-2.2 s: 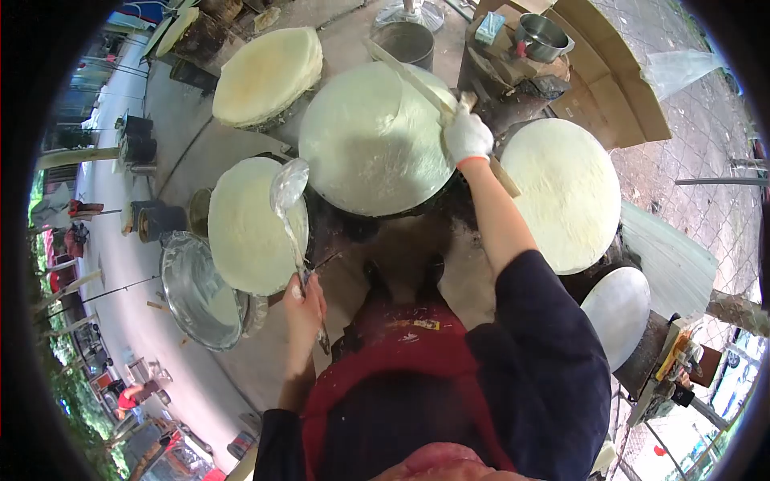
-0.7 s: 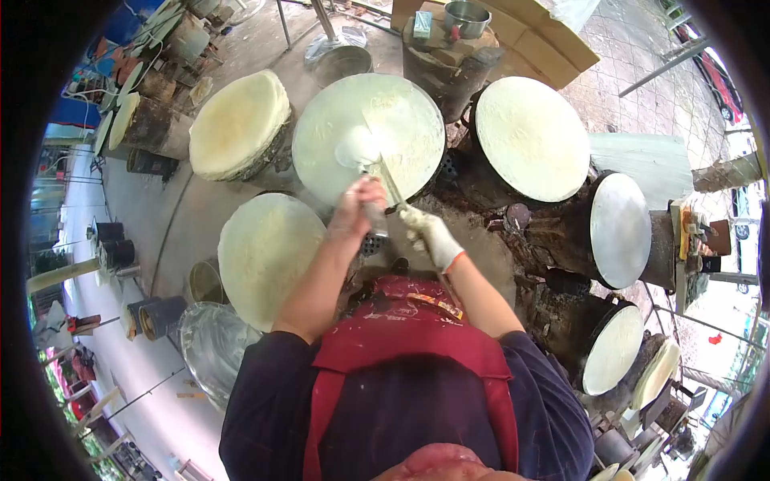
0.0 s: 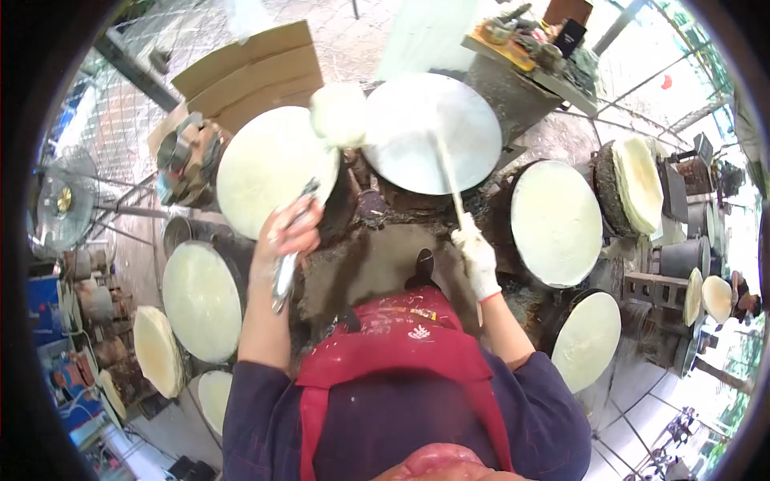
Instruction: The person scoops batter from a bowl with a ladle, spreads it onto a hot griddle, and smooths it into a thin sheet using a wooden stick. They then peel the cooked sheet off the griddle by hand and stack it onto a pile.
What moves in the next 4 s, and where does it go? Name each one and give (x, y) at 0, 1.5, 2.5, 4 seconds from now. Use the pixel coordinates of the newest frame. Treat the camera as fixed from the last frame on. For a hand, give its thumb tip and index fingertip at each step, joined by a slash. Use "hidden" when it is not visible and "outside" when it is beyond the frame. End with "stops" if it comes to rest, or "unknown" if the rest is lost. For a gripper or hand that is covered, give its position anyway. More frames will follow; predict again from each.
metal ladle: (314, 186) (345, 122) (335, 152) (287, 197)
flat wooden stick: (457, 204) (454, 133) (458, 111) (439, 194)
left hand: (301, 196)/(318, 208) (350, 126)/(351, 133) (343, 165)/(341, 173) (297, 222)/(298, 227)
right hand: (456, 236)/(461, 219) (474, 148)/(471, 142) (481, 121)/(473, 121) (425, 193)/(426, 202)

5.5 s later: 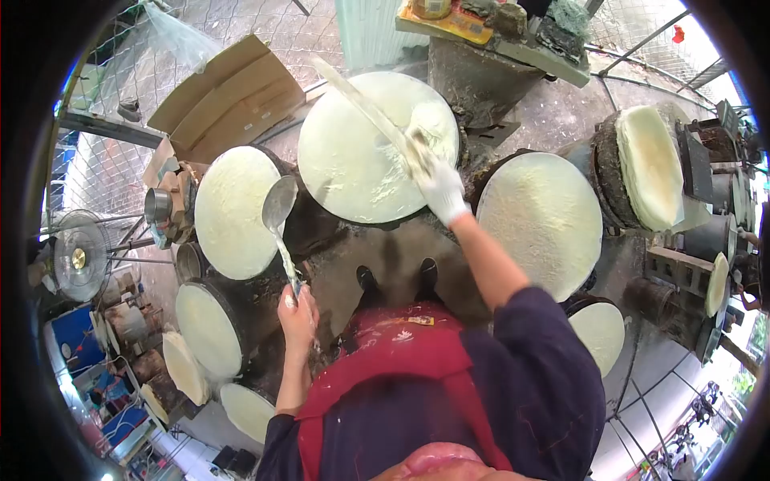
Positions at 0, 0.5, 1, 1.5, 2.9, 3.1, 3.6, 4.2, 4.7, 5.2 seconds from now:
metal ladle: (289, 262) (305, 243) (361, 144) (343, 197) outside outside outside outside outside (325, 465)
flat wooden stick: (397, 138) (453, 205) (450, 212) (378, 223) (285, 461) (284, 456) (224, 407) (170, 345) (182, 355) (308, 473)
thin round cooked sheet: (247, 411) (247, 411) (247, 411) (247, 411) (247, 411) (258, 417) (203, 418) (185, 366) stops
left hand: (305, 286)/(308, 292) (321, 264)/(327, 271) (357, 151)/(357, 158) (348, 196)/(345, 203) outside outside outside outside outside (336, 470)/(337, 468)
right hand: (423, 159)/(427, 146) (457, 211)/(451, 213) (451, 243)/(452, 232) (388, 244)/(381, 239) (287, 454)/(276, 449) (282, 450)/(278, 449) (189, 453)/(185, 450) (170, 351)/(168, 350) (171, 362)/(170, 356) (305, 473)/(310, 473)

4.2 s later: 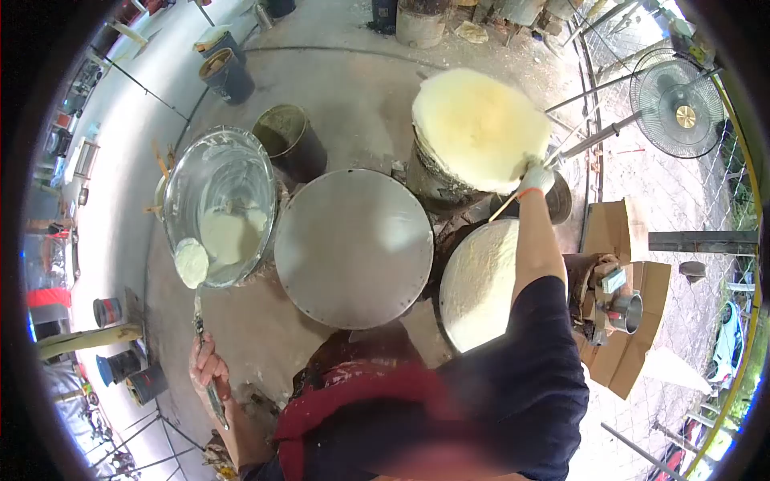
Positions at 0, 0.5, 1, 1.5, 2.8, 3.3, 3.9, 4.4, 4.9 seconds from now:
metal ladle: (200, 322) (181, 279) (222, 236) (207, 283) (221, 238) (339, 249) (255, 222) (238, 230) (219, 260)
flat wooden stick: (535, 174) (516, 201) (226, 277) (194, 319) (354, 348) (394, 325) (360, 287) (401, 277) (382, 268)
left hand: (194, 343)/(205, 337) (173, 293)/(181, 290) (210, 251)/(213, 250) (206, 282)/(207, 290) (215, 232)/(217, 248) (338, 271)/(335, 269) (247, 247)/(247, 250) (234, 271)/(233, 260) (227, 289)/(229, 289)
right hand: (530, 162)/(532, 156) (526, 169)/(529, 171) (228, 279)/(228, 287) (196, 321)/(194, 327) (334, 379)/(353, 368) (379, 342)/(395, 332) (358, 317)/(370, 309) (389, 307)/(389, 298) (388, 281)/(388, 265)

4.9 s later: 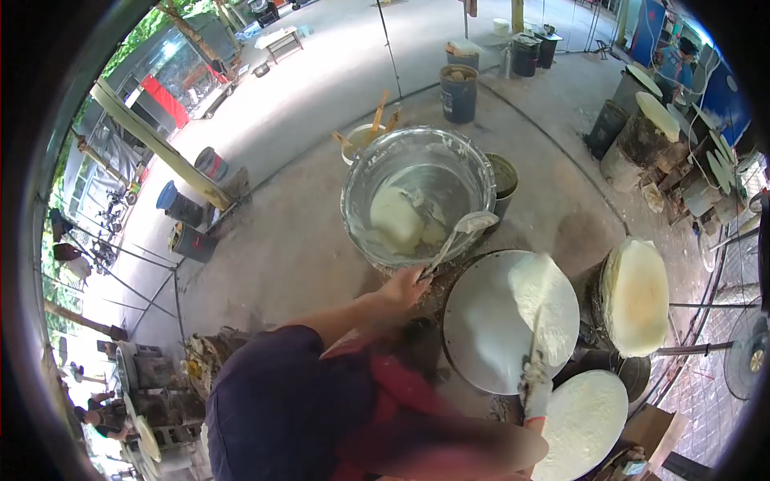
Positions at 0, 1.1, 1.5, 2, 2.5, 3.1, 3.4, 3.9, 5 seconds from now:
metal ladle: (443, 253) (458, 266) (417, 319) (384, 229) (365, 264) (396, 312) (402, 313) (428, 328) (476, 323)
flat wooden stick: (534, 355) (540, 351) (494, 382) (443, 311) (456, 361) (489, 390) (516, 392) (488, 413) (438, 349)
left hand: (431, 280)/(427, 279) (443, 281)/(438, 273) (391, 321)/(388, 315) (369, 245)/(365, 249) (358, 277)/(353, 283) (385, 328)/(380, 332) (388, 332)/(383, 335) (417, 345)/(411, 348) (477, 319)/(472, 324)
right hand: (533, 367)/(538, 356) (539, 372)/(545, 356) (493, 410)/(498, 396) (431, 313)/(431, 315) (438, 375)/(440, 381) (479, 402)/(479, 406) (506, 404)/(525, 405) (484, 415)/(486, 409) (430, 359)/(432, 351)

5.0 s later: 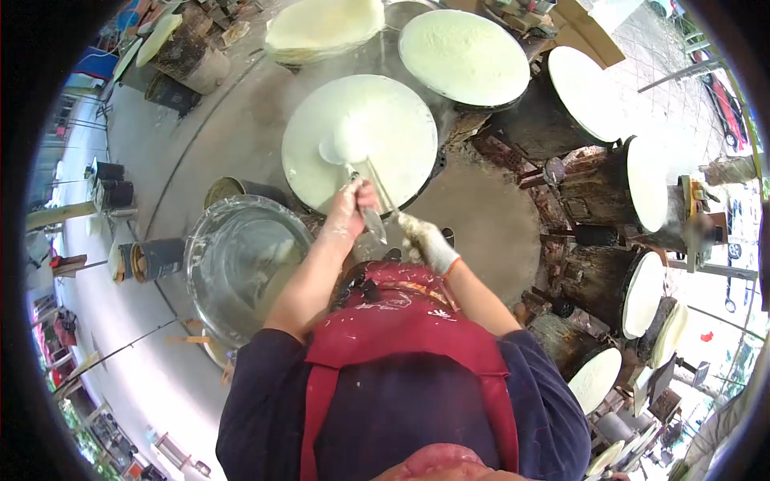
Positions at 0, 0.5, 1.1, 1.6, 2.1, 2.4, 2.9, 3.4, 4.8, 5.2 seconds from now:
metal ladle: (355, 178) (416, 155) (668, 274) (692, 258) (701, 272) (701, 294) (696, 318) (657, 307) (666, 253) (663, 253)
flat wooden stick: (395, 213) (465, 226) (648, 285) (681, 281) (721, 356) (674, 376) (666, 374) (646, 346) (651, 314) (650, 315)
thin round cooked sheet: (644, 293) (644, 293) (644, 293) (656, 298) (694, 331) (676, 334) (663, 333) stops
left hand: (350, 178)/(356, 181) (397, 160)/(414, 170) (662, 271)/(665, 288) (691, 256)/(687, 266) (701, 268)/(697, 275) (702, 290)/(699, 298) (696, 316)/(694, 322) (654, 303)/(656, 300) (661, 258)/(660, 257) (658, 259)/(656, 258)
right hand: (407, 218)/(400, 219) (467, 236)/(466, 224) (641, 294)/(647, 296) (676, 301)/(677, 298) (717, 354)/(717, 354) (677, 373)/(677, 372) (667, 370)/(665, 374) (642, 350)/(639, 352) (647, 324)/(645, 320) (646, 327)/(645, 322)

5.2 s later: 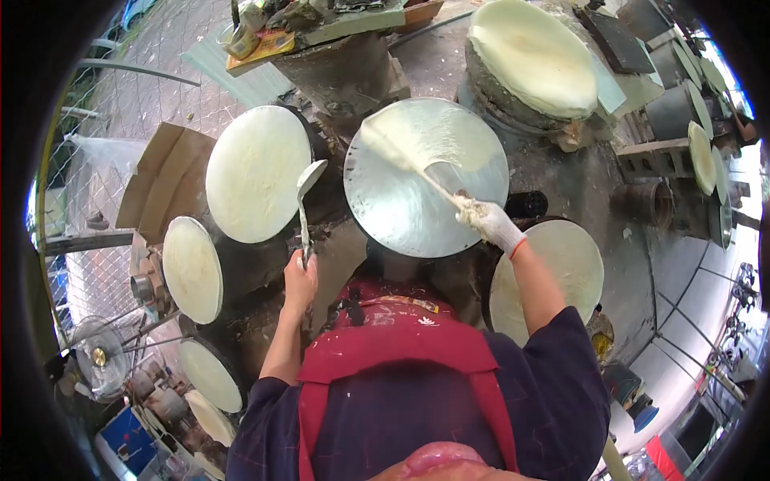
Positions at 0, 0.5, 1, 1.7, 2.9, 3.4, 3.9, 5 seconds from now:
metal ladle: (304, 231) (323, 177) (343, 262) (249, 281) (302, 313) (305, 317) (331, 299) (358, 257)
flat wooden stick: (448, 196) (465, 193) (454, 245) (406, 267) (490, 203) (495, 260) (471, 267) (447, 277)
left hand: (312, 256)/(311, 259) (325, 200)/(317, 201) (330, 288)/(324, 284) (258, 303)/(259, 306) (318, 330)/(318, 333) (321, 334)/(322, 338) (347, 313)/(347, 318) (349, 258)/(353, 268)
right hand: (467, 215)/(460, 208) (485, 203)/(480, 191) (480, 266)/(474, 252) (392, 266)/(392, 271) (493, 222)/(508, 214) (482, 267)/(483, 256) (479, 281)/(472, 279) (450, 290)/(448, 280)

